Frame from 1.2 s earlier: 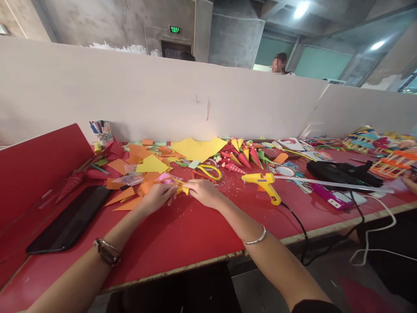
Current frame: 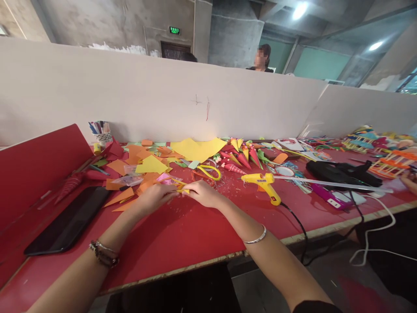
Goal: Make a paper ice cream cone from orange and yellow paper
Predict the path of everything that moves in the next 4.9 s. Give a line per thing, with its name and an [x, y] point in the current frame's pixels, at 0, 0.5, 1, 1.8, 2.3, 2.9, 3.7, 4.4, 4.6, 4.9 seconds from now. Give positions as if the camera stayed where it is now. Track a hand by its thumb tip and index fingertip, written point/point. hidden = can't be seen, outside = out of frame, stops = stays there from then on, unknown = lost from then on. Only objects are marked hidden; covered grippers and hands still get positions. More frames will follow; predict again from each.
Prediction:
small yellow paper triangle: [185, 191] [184, 192] [178, 192] [179, 191] [177, 190] [178, 184] [163, 173] [163, 171] [163, 171] [170, 177]
small yellow paper triangle: hidden hidden hidden hidden hidden [178, 192] [178, 192] [175, 194] [178, 185] [192, 171]
thin wooden stick: hidden hidden hidden hidden hidden [186, 183] [180, 179] [177, 190] [177, 187] [200, 160]
left hand: [179, 194]/[178, 199] [179, 192]/[172, 204] [179, 187]/[169, 202] [179, 188]/[171, 202] [179, 187]/[169, 199] [174, 185]/[175, 187] [159, 174]/[160, 181] [157, 174]/[159, 181] [158, 174]/[159, 181] [166, 178]/[166, 188]
right hand: [184, 193]/[181, 196] [183, 194]/[179, 196] [182, 193]/[184, 194] [180, 193]/[184, 192] [181, 191]/[181, 189] [188, 187]/[184, 181] [192, 184]/[191, 187] [183, 191]/[182, 190] [185, 185]/[186, 187] [197, 171]/[197, 175]

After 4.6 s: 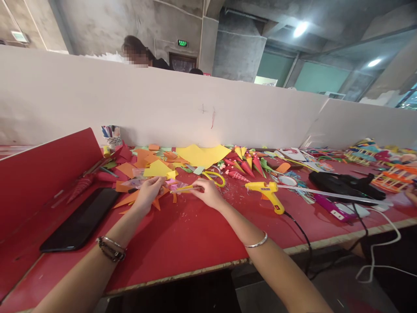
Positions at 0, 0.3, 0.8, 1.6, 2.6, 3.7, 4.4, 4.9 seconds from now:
small yellow paper triangle: [172, 175] [180, 181] [185, 201] stops
small yellow paper triangle: [186, 189] [199, 176] [196, 179] [186, 182] [183, 188] [184, 188] [185, 186] [189, 189]
thin wooden stick: [184, 191] [206, 166] [199, 167] [186, 186] [183, 194] [182, 197] [184, 193] [185, 192]
left hand: [167, 178]/[167, 184] [174, 182]/[173, 192] [179, 185]/[179, 185] [183, 185]/[180, 192] [184, 192]/[180, 198] [185, 197]/[186, 206] [186, 193]/[186, 205] [184, 199]/[184, 200]
right hand: [191, 190]/[192, 191] [203, 176]/[203, 180] [197, 182]/[197, 180] [196, 183]/[191, 182] [190, 193]/[189, 190] [186, 192]/[186, 195] [188, 192]/[186, 194] [189, 194]/[188, 187]

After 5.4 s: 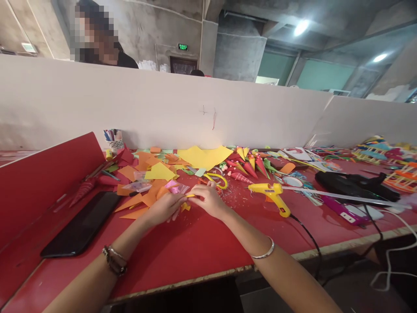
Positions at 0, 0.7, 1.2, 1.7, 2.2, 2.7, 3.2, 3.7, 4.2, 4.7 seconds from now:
left hand: [188, 199]/[187, 209] [186, 192]/[178, 207] [187, 197]/[184, 201] [185, 190]/[178, 204] [183, 193]/[176, 203] [184, 188]/[179, 204] [185, 192]/[177, 204] [184, 189]/[179, 204] [185, 201]/[183, 203] [186, 198]/[181, 207]
right hand: [188, 197]/[187, 200] [191, 193]/[187, 193] [193, 191]/[189, 195] [190, 195]/[186, 191] [189, 196]/[188, 201] [189, 196]/[191, 197] [190, 196]/[190, 197] [189, 196]/[192, 196] [190, 200]/[191, 206] [188, 199]/[195, 199]

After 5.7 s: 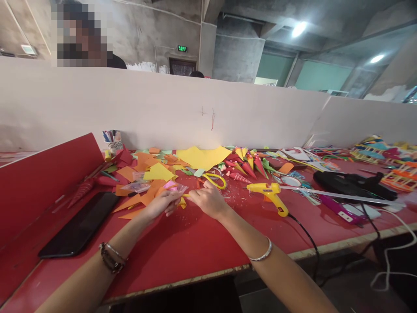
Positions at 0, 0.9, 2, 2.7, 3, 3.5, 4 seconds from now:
small yellow paper triangle: [185, 196] [188, 192] [186, 197] [185, 187] [182, 183] [183, 187] [186, 193]
thin wooden stick: [184, 196] [185, 191] [184, 193] [185, 190] [193, 185] [201, 208] [201, 208]
left hand: [185, 191]/[176, 204] [184, 191]/[180, 201] [183, 192]/[183, 193] [180, 190]/[182, 188] [177, 187]/[178, 188] [175, 190]/[179, 190] [178, 191]/[184, 197]
right hand: [187, 197]/[194, 198] [189, 197]/[190, 191] [191, 201]/[186, 192] [193, 195]/[191, 181] [202, 188]/[198, 178] [201, 186]/[197, 178] [188, 195]/[186, 193]

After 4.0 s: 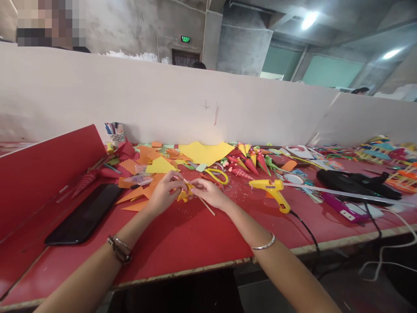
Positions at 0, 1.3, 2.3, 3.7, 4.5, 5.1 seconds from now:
small yellow paper triangle: [188, 187] [187, 185] [188, 183] [191, 179] [198, 180] [194, 182]
left hand: [180, 185]/[186, 191] [187, 186]/[185, 174] [183, 185]/[183, 170] [181, 183]/[182, 183] [178, 183]/[179, 182] [184, 200]/[190, 187]
right hand: [190, 189]/[188, 187] [190, 192]/[194, 186] [195, 187]/[197, 186] [201, 182]/[202, 184] [205, 182]/[207, 185] [203, 179]/[206, 184]

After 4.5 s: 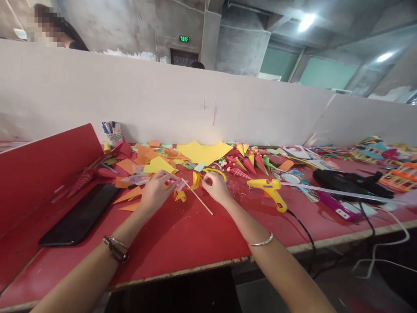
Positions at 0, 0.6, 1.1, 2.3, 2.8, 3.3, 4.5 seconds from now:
small yellow paper triangle: [180, 197] [180, 197] [182, 195] [186, 199] [186, 186] stops
left hand: [176, 182]/[177, 182] [182, 200]/[188, 186] [180, 197]/[187, 185] [180, 196]/[183, 197] [183, 190]/[186, 186] stops
right hand: [203, 182]/[205, 185] [202, 178]/[204, 184] [189, 196]/[189, 191] [188, 204]/[189, 199] [187, 194]/[189, 191] [189, 190]/[190, 187] [187, 192]/[189, 186]

